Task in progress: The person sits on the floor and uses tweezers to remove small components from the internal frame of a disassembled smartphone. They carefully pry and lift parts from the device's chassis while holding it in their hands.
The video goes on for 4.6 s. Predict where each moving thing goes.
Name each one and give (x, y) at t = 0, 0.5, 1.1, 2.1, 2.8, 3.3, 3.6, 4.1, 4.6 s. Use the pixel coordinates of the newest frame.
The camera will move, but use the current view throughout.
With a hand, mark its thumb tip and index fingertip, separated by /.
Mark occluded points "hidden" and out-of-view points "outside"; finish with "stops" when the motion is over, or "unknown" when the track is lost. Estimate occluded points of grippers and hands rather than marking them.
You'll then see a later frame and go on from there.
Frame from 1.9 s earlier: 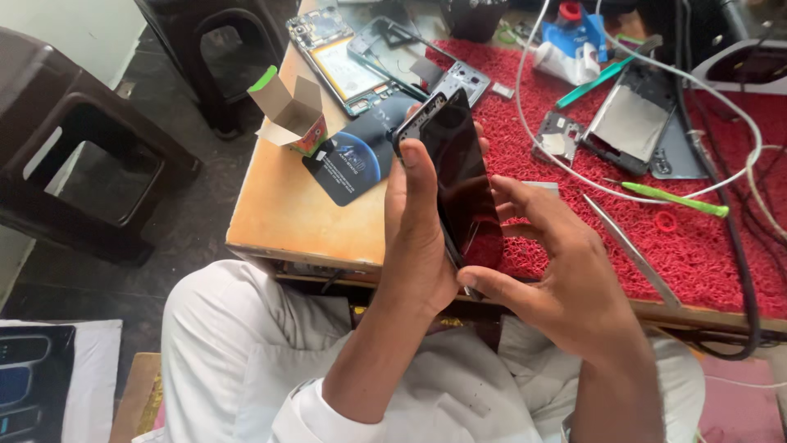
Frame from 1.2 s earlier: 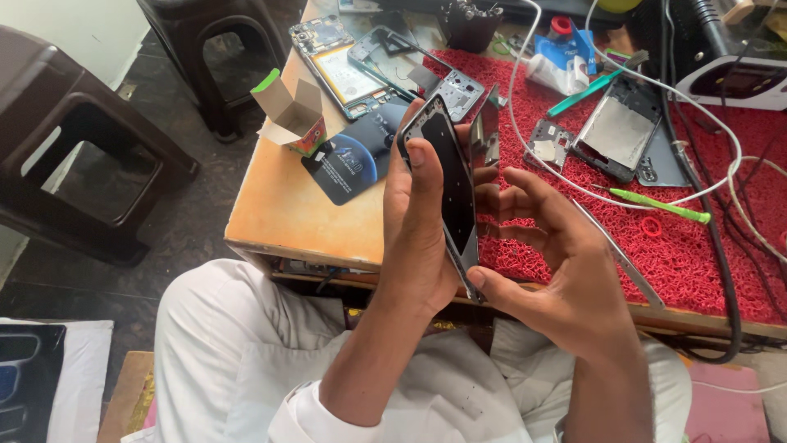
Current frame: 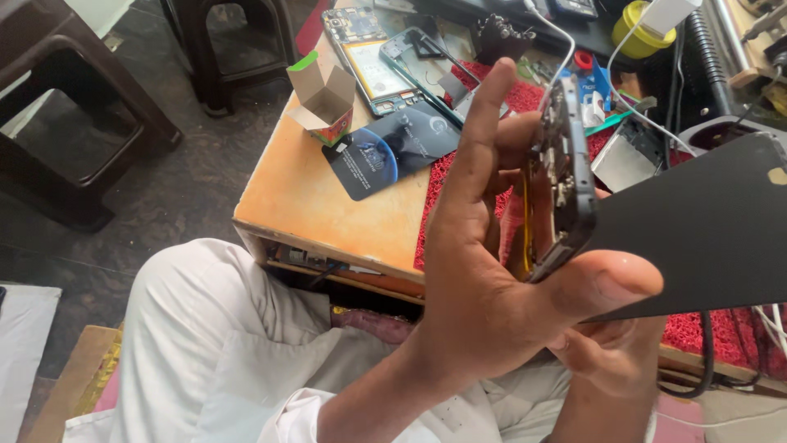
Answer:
smartphone chassis with yellow-edged battery: (553, 185) (548, 178) (506, 164) (492, 159) (481, 166) (439, 150) (445, 139) (458, 142) (456, 147)
black phone display panel: (689, 234) (678, 253) (586, 214) (542, 195) (559, 233) (577, 219) (559, 185) (563, 189) (597, 177)
left hand: (616, 303)/(493, 103) (581, 301)/(490, 69) (519, 193)/(495, 101) (503, 162)/(530, 141) (477, 180)/(520, 150) (460, 175)/(488, 134) (461, 164)/(490, 128) (472, 169)/(492, 126) (464, 164)/(490, 131)
right hand: (556, 337)/(592, 245) (548, 338)/(605, 203) (509, 306)/(570, 183) (476, 274)/(551, 173) (473, 277)/(532, 205) (488, 265)/(572, 200) (511, 254)/(554, 197) (542, 240)/(556, 202) (573, 227)/(584, 198)

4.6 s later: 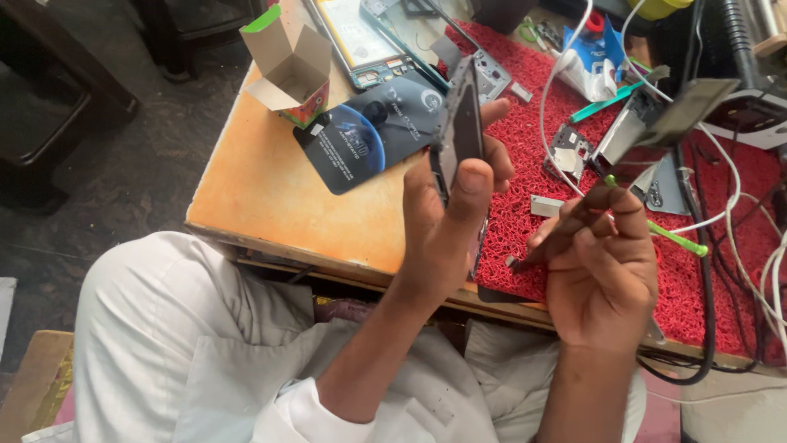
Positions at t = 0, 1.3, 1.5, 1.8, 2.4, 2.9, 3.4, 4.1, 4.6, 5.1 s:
smartphone chassis with yellow-edged battery: (461, 145) (473, 180) (469, 180) (459, 158) (583, 141) (530, 173) (493, 196) stops
black phone display panel: (621, 172) (680, 176) (614, 204) (603, 167) (632, 165) (750, 214) (764, 261) (655, 233) (622, 265) (643, 256)
left hand: (472, 171)/(498, 117) (463, 140)/(515, 110) (456, 137)/(507, 106) (428, 111)/(500, 100) (735, 114)/(587, 125) (584, 177)/(530, 117) (454, 437)/(446, 385) (332, 331)/(333, 325) (347, 348)/(348, 343) (364, 343)/(359, 324)
right hand: (590, 232)/(603, 197) (682, 228)/(657, 177) (653, 223)/(619, 179) (581, 202)/(599, 156) (669, 174)/(649, 139) (750, 258)/(696, 222) outside/(687, 228) (711, 296)/(603, 223) (645, 293)/(603, 221) (688, 328)/(600, 211)

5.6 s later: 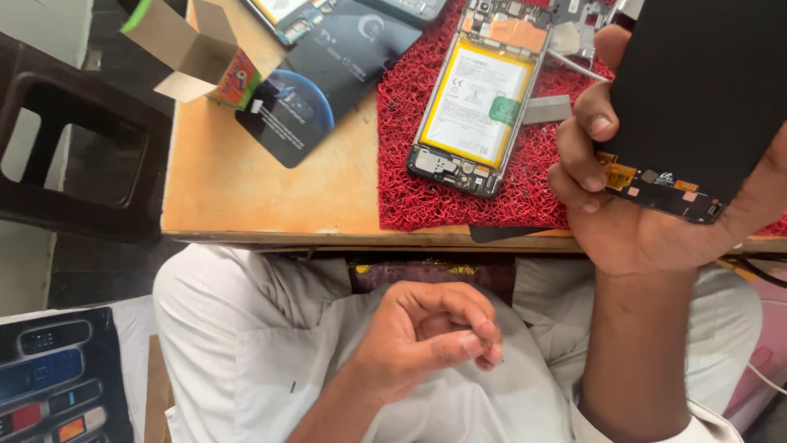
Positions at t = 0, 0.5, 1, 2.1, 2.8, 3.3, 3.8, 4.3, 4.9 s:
black phone display panel: (695, 92) (759, 73) (756, 69) outside (641, 58) (673, 69) (735, 149) (722, 73) outside
small red strip: hidden (514, 342) (536, 334) hidden hidden (225, 183) (242, 177) (226, 182) (226, 182)
left hand: (475, 342)/(482, 334) (494, 346)/(508, 332) (527, 342)/(532, 328) (214, 153)/(196, 154) (226, 169)/(195, 125) (201, 191)/(180, 150) (214, 185)/(190, 139) (608, 129)/outside (545, 71)/outside
right hand: outside/(613, 86) outside/(641, 85) outside/(643, 85) outside/(659, 41) (666, 99)/(599, 77) (643, 157)/(603, 45) outside/(733, 46) (676, 90)/(657, 50) outside/(730, 43)

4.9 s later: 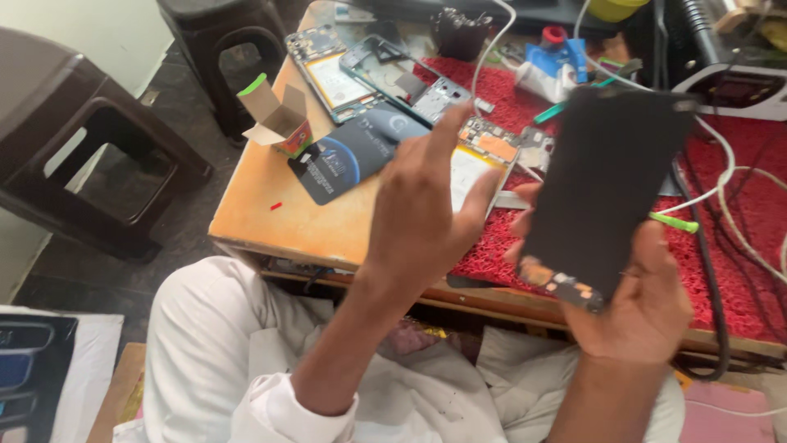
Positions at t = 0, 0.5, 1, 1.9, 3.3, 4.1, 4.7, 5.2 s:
smartphone chassis with yellow-edged battery: (477, 172) (495, 180) (472, 141) (440, 164) (425, 172) (419, 170) stops
black phone display panel: (605, 194) (623, 193) (609, 201) (590, 213) stops
metal tweezers: (578, 246) (578, 246) (578, 246) (578, 246) (449, 292) (446, 293) (438, 279) (437, 279)
left hand: (499, 178)/(462, 109) (498, 217)/(468, 131) (431, 149)/(463, 119) (385, 145)/(455, 133) (385, 166)/(443, 143) (372, 151)/(437, 155) (367, 154)/(436, 151) (364, 155)/(436, 149)
right hand: (657, 232)/(588, 183) (600, 222)/(647, 188) (588, 232)/(637, 196) (573, 246)/(605, 214) (456, 310)/(452, 275) (450, 314)/(450, 286) (440, 303)/(441, 274) (441, 303)/(441, 277)

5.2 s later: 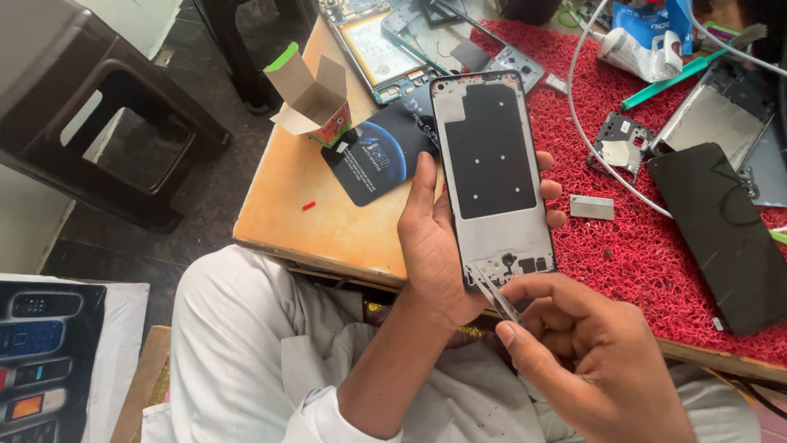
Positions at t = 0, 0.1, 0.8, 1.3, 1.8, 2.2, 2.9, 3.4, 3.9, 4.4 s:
metal tweezers: (494, 294) (495, 294) (488, 286) (488, 282) (484, 273) (486, 268) (482, 262) (487, 256) (493, 248) (500, 250)
left hand: (417, 151)/(519, 149) (417, 151)/(519, 149) (401, 154)/(518, 153) (402, 155)/(518, 151) (405, 156)/(517, 149) (409, 156)/(516, 147) (415, 154)/(533, 159) (423, 157)/(537, 159) (432, 162)/(541, 164) (435, 158)/(546, 163)
right hand: (509, 338)/(508, 303) (508, 338)/(510, 301) (502, 326)/(502, 292) (500, 319)/(492, 290) (490, 312)/(488, 279) (492, 308)/(491, 277) (487, 301)/(493, 266) (490, 293)/(493, 266) (494, 283)/(504, 258) (502, 285)/(509, 258)

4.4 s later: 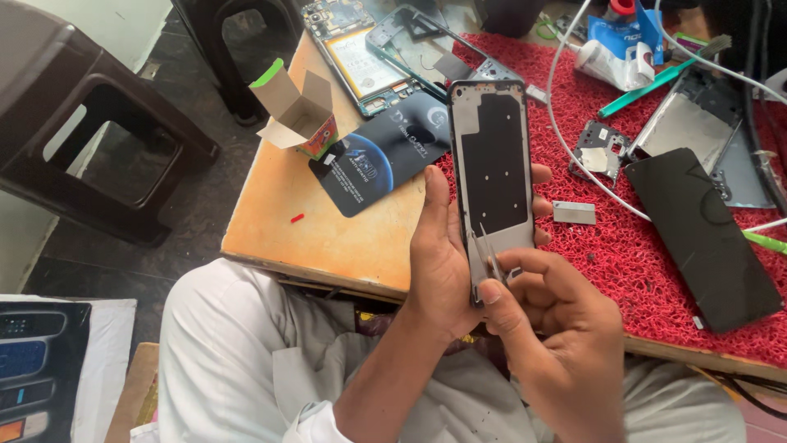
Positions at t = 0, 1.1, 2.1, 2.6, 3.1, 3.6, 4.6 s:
smartphone chassis with yellow-edged battery: (493, 188) (492, 187) (502, 187) (497, 191) (498, 201) (505, 186) (490, 216)
metal tweezers: (488, 256) (482, 267) (546, 276) (509, 288) (551, 284) (515, 281) (516, 307)
left hand: (422, 168)/(529, 171) (421, 163)/(526, 172) (422, 166)/(540, 171) (423, 168)/(540, 178) (424, 172)/(538, 172) (451, 183)/(550, 176) (431, 180)/(528, 162)
right hand: (491, 291)/(497, 264) (495, 297)/(491, 278) (490, 274)/(509, 249) (491, 269)/(499, 262) (520, 277)/(525, 259) (487, 246)/(498, 236) (516, 337)/(523, 309)

